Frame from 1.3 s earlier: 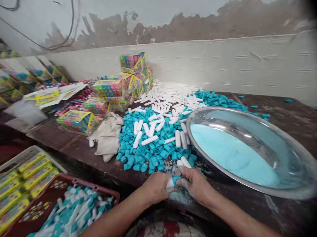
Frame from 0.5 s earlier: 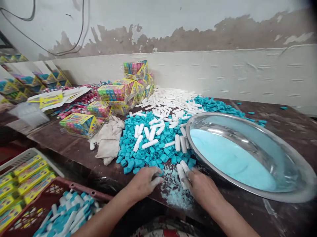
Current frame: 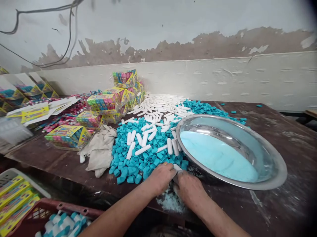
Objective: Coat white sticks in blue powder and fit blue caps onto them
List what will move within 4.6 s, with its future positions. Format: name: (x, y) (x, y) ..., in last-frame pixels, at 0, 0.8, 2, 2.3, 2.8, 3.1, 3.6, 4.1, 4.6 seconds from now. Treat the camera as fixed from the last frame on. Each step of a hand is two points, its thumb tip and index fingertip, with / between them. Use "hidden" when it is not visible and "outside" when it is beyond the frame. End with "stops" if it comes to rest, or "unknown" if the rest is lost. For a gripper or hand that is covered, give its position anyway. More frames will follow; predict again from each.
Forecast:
white stick: (178, 169) (216, 155) (201, 155) (207, 155) (204, 155) (217, 154) (220, 153) (166, 146) (149, 172)
left hand: (168, 179)/(174, 179) (188, 159)/(186, 161) (193, 154)/(191, 160) (193, 154)/(190, 160) (192, 153)/(187, 164) (210, 156)/(207, 151) (209, 155)/(211, 154) (169, 151)/(169, 152) (154, 174)/(154, 176)
right hand: (178, 183)/(179, 181) (220, 159)/(215, 161) (206, 162)/(204, 165) (212, 159)/(206, 159) (209, 161)/(204, 160) (220, 159)/(216, 157) (227, 160)/(213, 154) (210, 159)/(201, 155) (167, 162)/(167, 162)

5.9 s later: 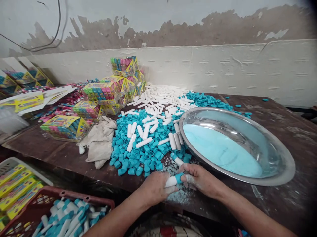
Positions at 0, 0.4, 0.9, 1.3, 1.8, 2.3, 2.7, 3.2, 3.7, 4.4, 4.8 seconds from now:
white stick: (171, 182) (176, 184) (174, 182) (171, 183) outside hidden hidden hidden hidden hidden hidden
white stick: (178, 161) (178, 161) (178, 161) (178, 161) (178, 161) (178, 161) (189, 171) (213, 179) (235, 146) (233, 143) (228, 144)
blue cap: (179, 178) (182, 182) (180, 180) (178, 181) (84, 227) hidden hidden hidden hidden hidden hidden
left hand: (179, 189)/(170, 187) (175, 188)/(173, 190) (172, 186)/(171, 186) (170, 187)/(168, 186) outside (150, 164)/(153, 161) (174, 163)/(177, 164) (187, 175)/(192, 177) (200, 147)/(194, 151) stops
right hand: (180, 178)/(183, 179) (186, 185)/(187, 183) (182, 183)/(182, 183) (180, 183)/(179, 188) (170, 189)/(165, 176) unknown

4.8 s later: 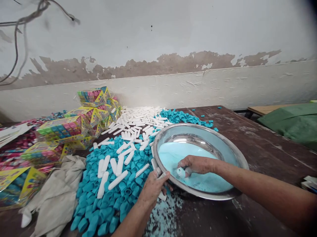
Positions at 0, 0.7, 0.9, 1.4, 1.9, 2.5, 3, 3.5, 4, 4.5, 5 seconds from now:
white stick: (181, 172) (183, 169) (190, 164) (185, 161) (129, 192) (116, 209) (121, 215) (110, 218) (105, 220) (107, 219) (121, 219)
left hand: (171, 171)/(170, 175) (170, 171)/(166, 182) (177, 168)/(174, 168) (184, 165)/(184, 164) (136, 193)/(139, 192) (125, 211)/(128, 209) (128, 218)/(131, 217) (120, 217)/(124, 216) (114, 218)/(119, 215) (116, 219)/(120, 216) (128, 220)/(131, 220)
right hand: (187, 174)/(184, 177) (189, 171)/(185, 173) (192, 168)/(191, 168) (201, 169)/(198, 167) (179, 192)/(170, 192) (152, 203)/(151, 202) (155, 206)/(153, 204) (141, 205)/(140, 207) (137, 205)/(137, 204) (165, 192)/(158, 193) (172, 217)/(153, 201)

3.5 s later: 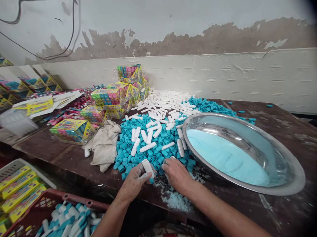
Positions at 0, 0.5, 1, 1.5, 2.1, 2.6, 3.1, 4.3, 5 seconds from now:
white stick: (148, 169) (144, 169) (145, 169) (155, 173) (155, 177) (157, 178) (170, 180) (178, 195) (176, 190)
blue cap: hidden hidden hidden hidden hidden hidden (180, 180) (188, 190) (182, 185)
left hand: (155, 171)/(156, 172) (150, 170)/(152, 171) (150, 171)/(152, 172) (160, 176)/(161, 177) (161, 181)/(163, 180) (162, 181)/(164, 182) (176, 187)/(176, 186) (187, 203)/(178, 205) (181, 192)/(177, 197)
right hand: (167, 171)/(165, 172) (163, 170)/(162, 169) (190, 168)/(182, 167) (194, 189)/(177, 172) (177, 178)/(175, 175) (187, 164)/(188, 166) (184, 185)/(177, 177) (186, 190)/(190, 192) (183, 184)/(185, 186)

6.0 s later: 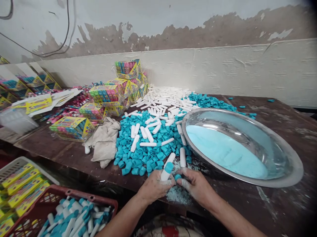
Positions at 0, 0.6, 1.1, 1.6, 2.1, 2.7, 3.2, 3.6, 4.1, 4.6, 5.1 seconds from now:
white stick: (165, 175) (170, 187) (171, 188) hidden hidden hidden hidden hidden hidden hidden hidden
white stick: (148, 144) (148, 144) (148, 144) (148, 144) (149, 145) (188, 168) (219, 152) (208, 154) (211, 152) (214, 150) (217, 148)
blue cap: (169, 167) (177, 182) (178, 185) hidden hidden hidden hidden hidden hidden hidden hidden
blue cap: (178, 177) (188, 177) hidden hidden hidden hidden hidden hidden hidden hidden hidden
left hand: (175, 181)/(172, 185) (177, 196)/(168, 198) (181, 199)/(179, 201) outside/(74, 224) (145, 148)/(150, 145) (191, 174)/(193, 170) (201, 148)/(198, 151) (201, 148)/(200, 151) (202, 148)/(199, 152) (203, 148)/(199, 151) (207, 146)/(202, 149)
right hand: (178, 179)/(175, 179) (187, 178)/(188, 179) (177, 188)/(183, 189) unknown

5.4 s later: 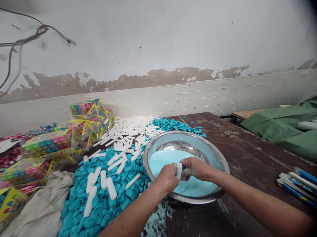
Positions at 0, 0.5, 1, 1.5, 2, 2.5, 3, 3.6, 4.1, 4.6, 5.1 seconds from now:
white stick: (179, 170) (173, 162) (112, 214) (115, 228) (125, 231) (120, 235) (130, 228) (133, 234) outside outside outside
blue cap: hidden hidden hidden hidden hidden hidden hidden (136, 218) outside outside (108, 236)
left hand: (179, 176)/(180, 172) (172, 169)/(174, 167) (115, 215)/(118, 217) (115, 233)/(117, 232) outside outside (127, 232)/(132, 225) outside outside outside outside
right hand: (184, 174)/(181, 174) (181, 173)/(176, 170) (168, 212)/(160, 205) (145, 191)/(144, 191) (137, 219)/(140, 214) unknown

